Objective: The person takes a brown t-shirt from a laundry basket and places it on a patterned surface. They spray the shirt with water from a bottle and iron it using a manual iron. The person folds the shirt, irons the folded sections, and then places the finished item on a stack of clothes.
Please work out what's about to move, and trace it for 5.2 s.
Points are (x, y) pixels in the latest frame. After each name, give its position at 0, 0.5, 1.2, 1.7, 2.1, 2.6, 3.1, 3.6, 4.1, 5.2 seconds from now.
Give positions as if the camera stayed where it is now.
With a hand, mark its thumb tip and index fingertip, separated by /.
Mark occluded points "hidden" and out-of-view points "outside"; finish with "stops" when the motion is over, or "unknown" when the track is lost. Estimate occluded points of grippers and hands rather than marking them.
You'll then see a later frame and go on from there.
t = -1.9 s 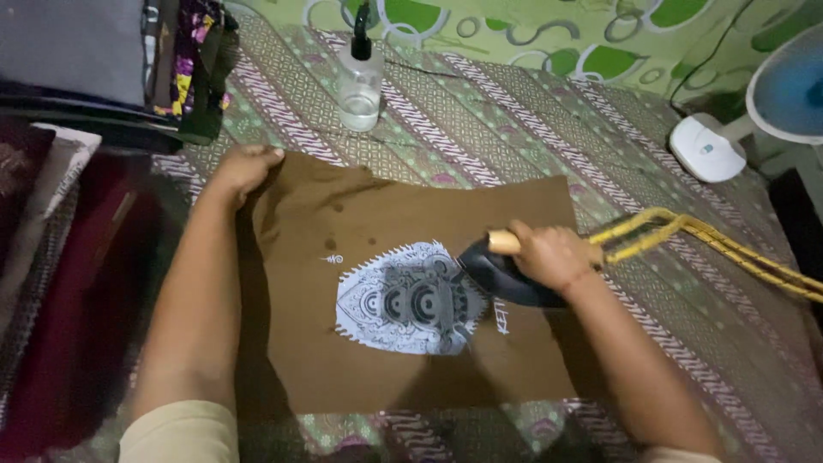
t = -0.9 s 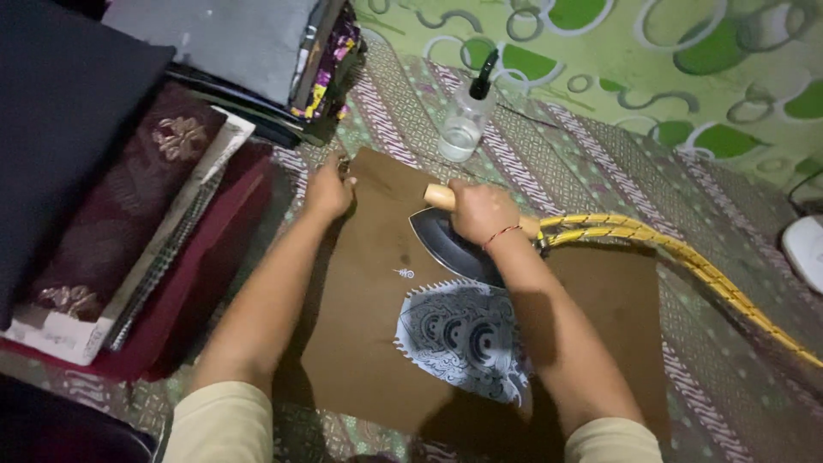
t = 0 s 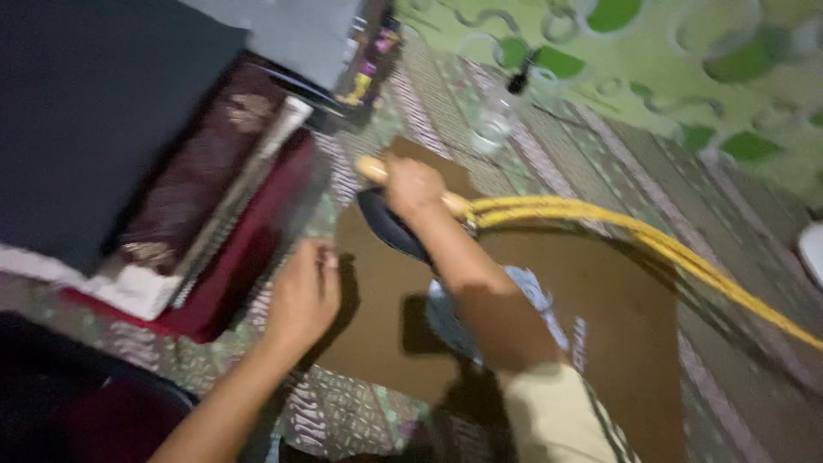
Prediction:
black iron with wooden handle: (401, 219) (519, 234) (661, 350) (641, 293) (614, 352) (542, 336) (410, 299) (345, 285) (324, 388) (714, 347)
left hand: (333, 261)/(330, 251) (347, 225)/(332, 211) (355, 172)/(344, 170) (401, 232)/(382, 208) (426, 385)/(410, 331) (375, 384)/(343, 337) (275, 358)/(271, 351) (285, 353)/(279, 360) (202, 389)/(193, 389) (369, 202)/(350, 186)
right hand: (393, 178)/(391, 177) (505, 203)/(490, 187) (664, 338)/(662, 321) (639, 251)/(640, 236) (617, 312)/(620, 299) (560, 291)/(562, 268) (433, 241)/(431, 208) (359, 219)/(361, 216) (325, 326)/(327, 320) (714, 305)/(723, 296)

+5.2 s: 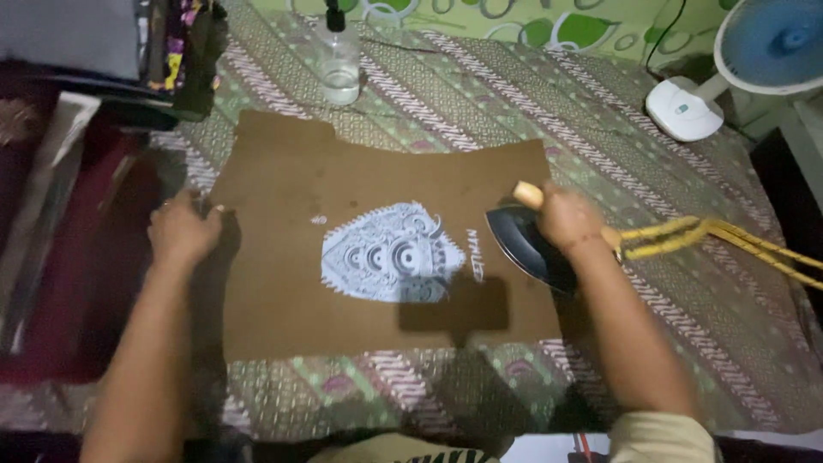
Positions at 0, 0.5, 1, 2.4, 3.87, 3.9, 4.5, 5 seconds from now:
brown t-shirt with white print: (386, 244) (383, 262) (397, 266) (385, 272) (383, 274) (383, 275) (397, 284) (399, 269)
black iron with wooden handle: (538, 242) (541, 156) (601, 173) stops
left hand: (221, 212)/(196, 202) (229, 148)/(207, 146) (255, 117)/(249, 120) (242, 130)/(236, 129) (175, 207)/(178, 203) (172, 204)/(178, 200) (189, 207)/(200, 204) (213, 197)/(198, 201)
right hand: (545, 212)/(550, 203) (562, 122)/(561, 115) (533, 145)/(528, 131) (538, 223)/(537, 218) (535, 230)/(537, 222) (538, 229)/(538, 219) (561, 212)/(569, 209) (557, 218)/(563, 218)

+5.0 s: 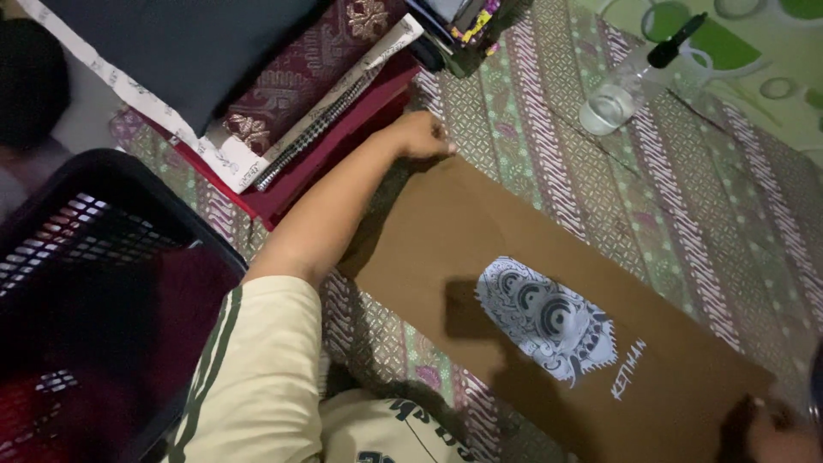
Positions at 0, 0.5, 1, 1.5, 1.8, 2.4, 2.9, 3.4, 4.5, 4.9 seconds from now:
clear spray bottle with black nozzle: (625, 90) (625, 90) (625, 90) (625, 90) (625, 90) (625, 90) (628, 88) (577, 224) (506, 280) (539, 312)
left hand: (450, 151)/(434, 146) (459, 155)/(447, 151) (507, 206)/(506, 184) (541, 281)/(550, 261) (505, 200)/(498, 164) (472, 193)/(455, 139) (420, 242)/(406, 199) (397, 221)/(397, 206) (379, 252)/(375, 237) (389, 258)/(382, 235)
right hand: (765, 406)/(773, 410) (776, 435)/(807, 441) (769, 409)/(803, 411) (782, 382)/(814, 393) (791, 382)/outside (717, 330)/(751, 325) (613, 69)/(709, 26) (578, 199)/(599, 163) (499, 261)/(504, 242) (541, 291)/(545, 269)

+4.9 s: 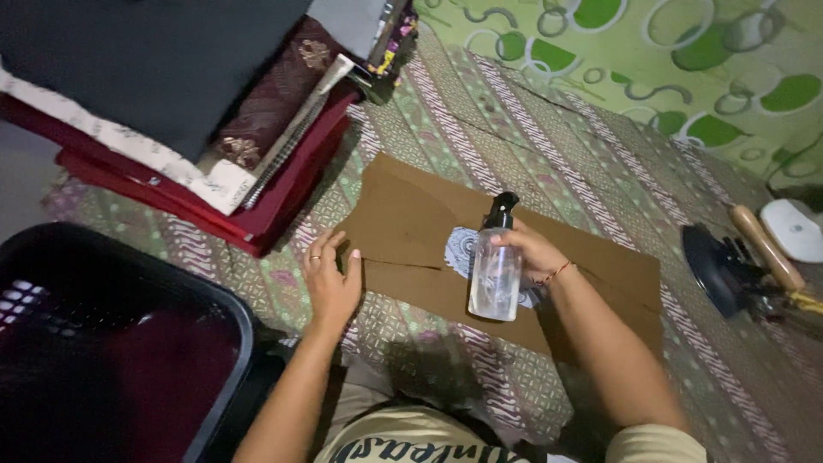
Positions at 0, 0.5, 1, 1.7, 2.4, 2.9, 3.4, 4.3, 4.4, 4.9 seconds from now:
clear spray bottle with black nozzle: (496, 268) (552, 288) (615, 315) (630, 323) (491, 280) (455, 258) (469, 294) (496, 340) (474, 331) (464, 302)
left hand: (357, 254)/(345, 235) (380, 254)/(370, 232) (381, 252)/(372, 231) (378, 253)/(370, 230) (371, 257)/(361, 236) (355, 254)/(345, 235) (346, 254)/(340, 235) (333, 254)/(336, 234) (326, 259)/(329, 237) (323, 262)/(328, 236)
right hand: (491, 242)/(489, 227) (554, 260)/(552, 248) (623, 289)/(622, 276) (645, 291)/(638, 291) (484, 258)/(477, 245) (440, 241)/(434, 229) (449, 287)/(432, 265) (480, 335)/(457, 302) (463, 319)/(439, 298) (440, 297)/(423, 272)

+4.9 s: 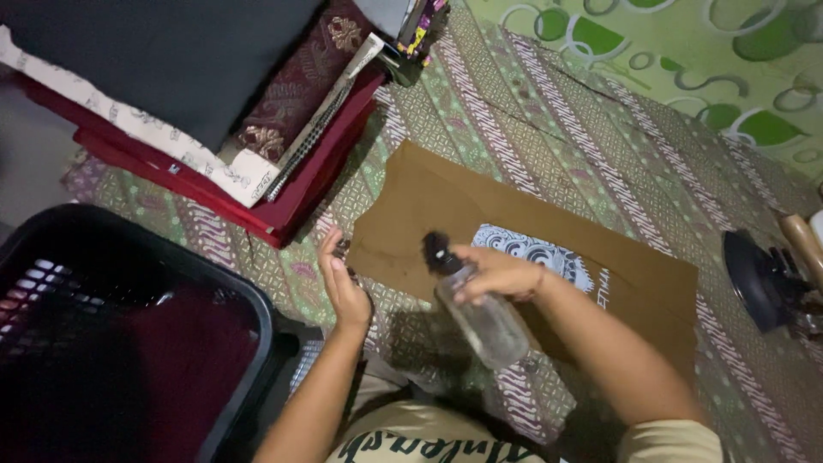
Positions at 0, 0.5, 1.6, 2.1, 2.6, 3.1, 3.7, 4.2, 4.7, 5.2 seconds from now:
black iron with wooden handle: (769, 278) (769, 278) (817, 327) (666, 271) (717, 286) (576, 225) (457, 180) (451, 219) (448, 269) (591, 349)
clear spray bottle with black nozzle: (478, 311) (544, 134) (557, 114) stops
left hand: (335, 258)/(342, 231) (355, 254)/(358, 234) (384, 236)/(368, 213) (385, 232)/(372, 209) (390, 224)/(369, 204) (379, 235)/(367, 213) (380, 242)/(362, 215) (368, 239)/(356, 218) (336, 234)/(346, 218) (423, 220)/(425, 211)
right hand: (454, 304)/(438, 275) (530, 123)/(591, 90) outside (688, 249)/(693, 235) (743, 266)/(759, 251) (597, 207)/(592, 191) (463, 147)/(462, 134) (457, 193)/(460, 185) (461, 245)/(451, 234) (633, 337)/(632, 327)

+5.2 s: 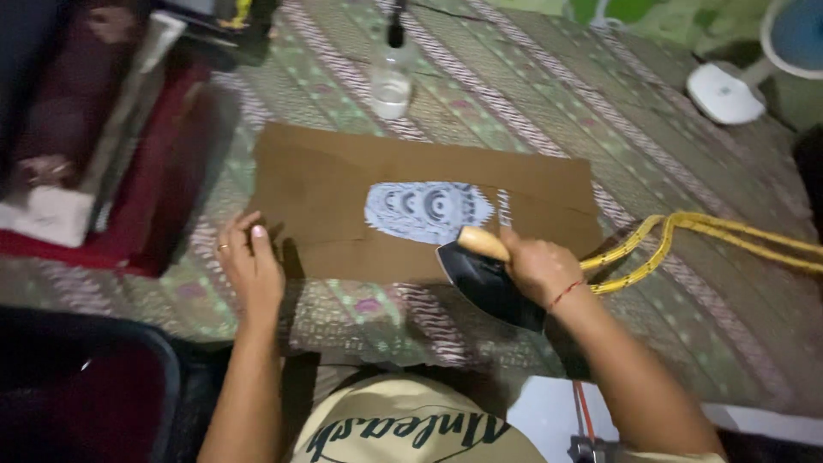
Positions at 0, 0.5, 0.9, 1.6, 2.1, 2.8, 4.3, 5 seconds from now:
brown t-shirt with white print: (424, 212) (424, 212) (424, 212) (410, 196) (414, 202) (357, 216) (479, 217) (476, 203)
black iron with wooden handle: (495, 280) (645, 278) (710, 263) stops
left hand: (258, 229)/(261, 217) (340, 201)/(337, 188) (505, 189)/(501, 172) (586, 137)/(585, 134) (496, 85)/(492, 95) (282, 166)/(285, 140) (415, 258)/(399, 249) (388, 252)/(376, 241)
right hand: (512, 259)/(510, 249) (674, 267)/(680, 250) (642, 265)/(657, 258) (611, 263)/(618, 250) (461, 259)/(459, 245) (271, 276)/(268, 266) (587, 251)/(589, 245) (570, 294)/(564, 287)

